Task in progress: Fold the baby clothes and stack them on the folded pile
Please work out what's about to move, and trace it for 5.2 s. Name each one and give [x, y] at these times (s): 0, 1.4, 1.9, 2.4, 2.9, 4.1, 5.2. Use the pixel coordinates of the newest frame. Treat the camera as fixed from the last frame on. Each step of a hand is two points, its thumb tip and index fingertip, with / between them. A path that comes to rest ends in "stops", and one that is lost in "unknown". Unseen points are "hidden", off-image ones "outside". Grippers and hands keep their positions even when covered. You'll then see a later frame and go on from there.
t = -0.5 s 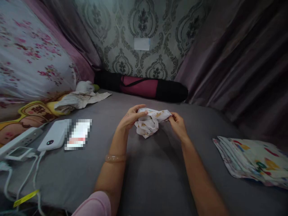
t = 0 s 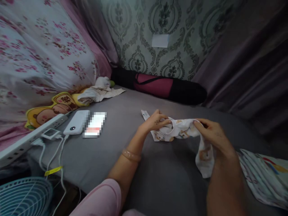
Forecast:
white lion-print baby shirt: [179, 130] [176, 137] [187, 129] [195, 129] [188, 127] [192, 111] [188, 108]
left hand: [171, 122]/[170, 122] [184, 129]/[183, 129] [182, 128]/[175, 121] [181, 133]/[176, 129] [173, 118]/[172, 119] [179, 67]/[174, 71] [171, 70]/[169, 72]
right hand: [195, 121]/[193, 120] [187, 131]/[182, 129] [208, 117]/[205, 119] [215, 116]/[213, 119] [214, 119]/[212, 120] [272, 103]/[246, 100] [248, 86]/[237, 85]

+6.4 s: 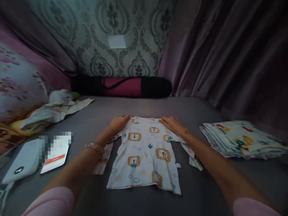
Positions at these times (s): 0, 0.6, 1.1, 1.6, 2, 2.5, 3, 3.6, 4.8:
white lion-print baby shirt: [145, 151] [144, 138] [143, 137] [146, 137] [141, 134] [142, 133] [141, 134] [141, 135] [150, 135]
left hand: [130, 119]/[129, 120] [130, 111]/[130, 111] [137, 121]/[136, 114] unknown
right hand: [160, 121]/[161, 123] [154, 113]/[155, 112] [153, 114]/[152, 111] [177, 136]/[183, 137] [187, 123]/[188, 123] [193, 123]/[195, 123] [201, 116]/[198, 115] [193, 121]/[193, 121] [180, 121]/[181, 117]

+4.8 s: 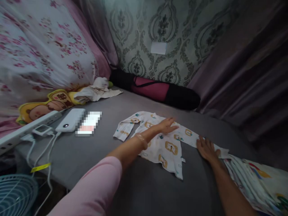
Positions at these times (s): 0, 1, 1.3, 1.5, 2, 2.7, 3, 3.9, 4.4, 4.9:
white lion-print baby shirt: [161, 141] [157, 139] [157, 139] [155, 138] [157, 138] [156, 138] [157, 139] [158, 139] [156, 139] [155, 138]
left hand: [176, 127]/[174, 120] [113, 112]/[116, 112] [111, 111]/[114, 109] [116, 109]/[114, 109] [115, 104]/[115, 104] [125, 125]/[120, 128] [131, 142]/[122, 147] [129, 144]/[130, 141] [136, 123]/[133, 127] [140, 122]/[138, 123]
right hand: [199, 140]/[201, 136] [174, 128]/[177, 124] [165, 124]/[164, 120] [148, 116]/[145, 115] [138, 115]/[140, 111] [172, 134]/[169, 134] [181, 162]/[182, 169] [183, 170]/[177, 164] [186, 146]/[183, 145] [187, 141]/[183, 140]

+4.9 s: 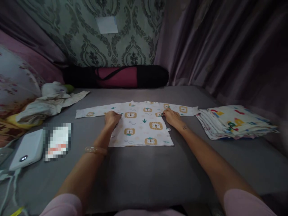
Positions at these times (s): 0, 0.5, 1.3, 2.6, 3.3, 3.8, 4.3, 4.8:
left hand: [120, 115]/[118, 117] [119, 113]/[117, 112] [132, 123]/[129, 115] [141, 141]/[140, 128] [132, 132]/[129, 121] [134, 136]/[128, 121] [147, 114]/[146, 112] [163, 110]/[161, 105]
right hand: [167, 114]/[164, 114] [169, 113]/[165, 111] [151, 126]/[153, 118] unknown

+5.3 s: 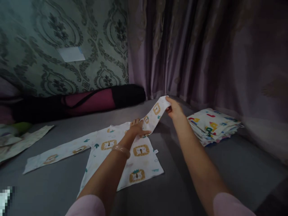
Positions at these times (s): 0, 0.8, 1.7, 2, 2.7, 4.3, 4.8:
left hand: [151, 132]/[144, 121] [101, 125]/[111, 127] [104, 133]/[102, 126] [105, 137]/[109, 130] [111, 136]/[111, 132] [57, 150]/[51, 152] [41, 160]/[31, 164]

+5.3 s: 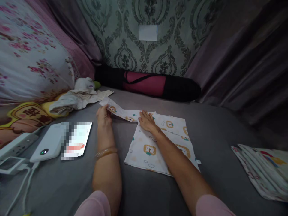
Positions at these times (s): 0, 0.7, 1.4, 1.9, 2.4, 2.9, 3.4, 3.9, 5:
right hand: [139, 118]/[140, 113] [176, 113]/[163, 111] [177, 121]/[176, 116] [180, 124]/[178, 119] [170, 117]/[170, 111] [158, 124]/[157, 118] [168, 123]/[172, 117] [176, 122]/[181, 119] [159, 116]/[163, 111]

